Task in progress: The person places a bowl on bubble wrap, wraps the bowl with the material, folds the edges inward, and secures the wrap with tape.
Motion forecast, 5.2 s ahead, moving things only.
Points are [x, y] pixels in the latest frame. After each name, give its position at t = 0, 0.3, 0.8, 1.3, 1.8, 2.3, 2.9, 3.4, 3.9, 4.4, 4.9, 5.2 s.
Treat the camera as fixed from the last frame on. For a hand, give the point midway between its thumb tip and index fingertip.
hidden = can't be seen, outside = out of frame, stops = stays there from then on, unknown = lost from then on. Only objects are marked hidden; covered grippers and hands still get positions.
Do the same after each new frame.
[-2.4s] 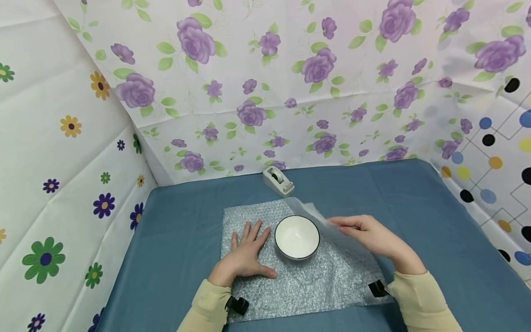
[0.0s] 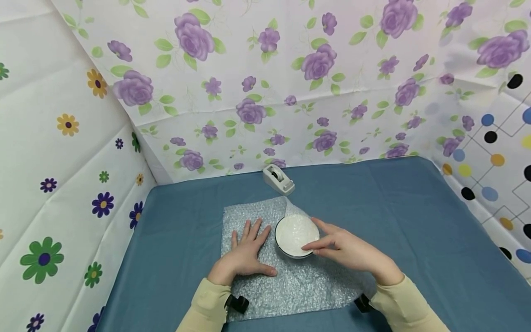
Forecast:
left hand: [270, 246] [268, 238] [283, 242] [288, 256] [286, 254] stops
right hand: [305, 248] [302, 249] [302, 250] [302, 252] [302, 252] [308, 252] [335, 253] [355, 259] [355, 264] [354, 277] [360, 279] [354, 281]

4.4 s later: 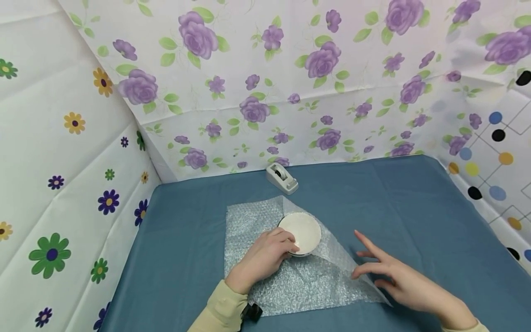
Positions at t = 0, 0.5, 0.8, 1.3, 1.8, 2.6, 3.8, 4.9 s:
right hand: [358, 276] [364, 278] [357, 280] [354, 280] [356, 258] [332, 232] [326, 231] [318, 223]

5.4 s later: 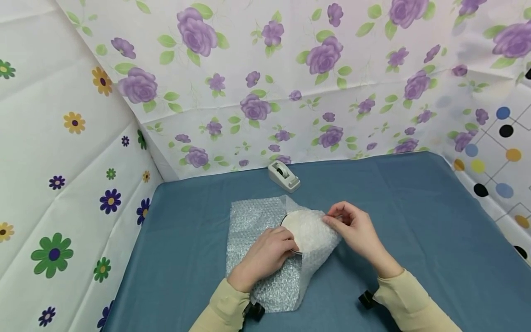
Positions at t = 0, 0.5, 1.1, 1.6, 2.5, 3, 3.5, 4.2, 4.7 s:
clear bubble wrap sheet: [290, 258] [289, 258] [289, 259] [290, 259] [289, 258] [288, 257] [287, 255] [276, 255] [274, 255]
left hand: [292, 249] [290, 248] [289, 249] [286, 246] [298, 245] [300, 248] [294, 245] [264, 219] [242, 204]
right hand: [321, 216] [318, 217] [309, 214] [305, 220] [305, 220] [303, 230] [298, 235] [300, 241] [302, 247]

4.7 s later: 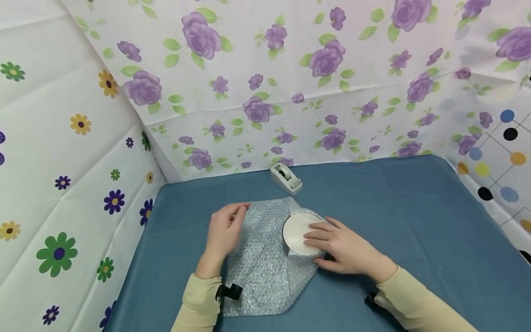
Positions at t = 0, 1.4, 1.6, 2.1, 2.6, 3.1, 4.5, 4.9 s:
left hand: [245, 205] [226, 209] [232, 210] [237, 213] [239, 215] [238, 213] [272, 220] [282, 225]

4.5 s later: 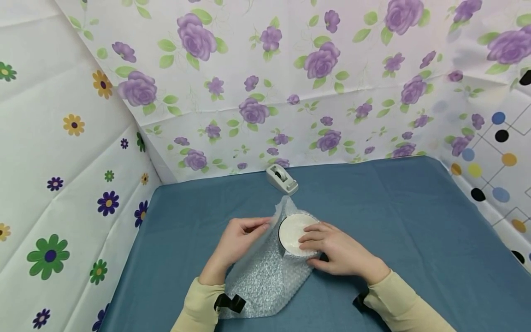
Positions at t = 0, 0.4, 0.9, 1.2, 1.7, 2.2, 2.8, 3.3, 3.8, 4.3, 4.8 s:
left hand: [268, 221] [277, 226] [283, 230] [284, 236] [285, 240] [289, 244] [290, 246] [290, 247] [290, 249] [289, 251] [257, 258]
right hand: [299, 252] [299, 253] [298, 253] [298, 253] [300, 251] [303, 253] [308, 243] [297, 252] stops

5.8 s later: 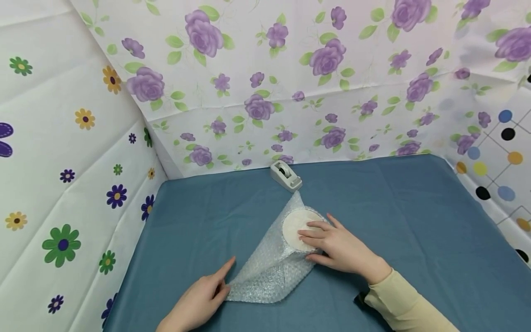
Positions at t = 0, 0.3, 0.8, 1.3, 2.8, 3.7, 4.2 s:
clear bubble wrap sheet: [280, 255] [280, 255] [279, 254] [279, 253] [290, 244] [295, 236] [295, 235]
left hand: [234, 269] [231, 271] [232, 282] [229, 290] [249, 242] [272, 228] [284, 231]

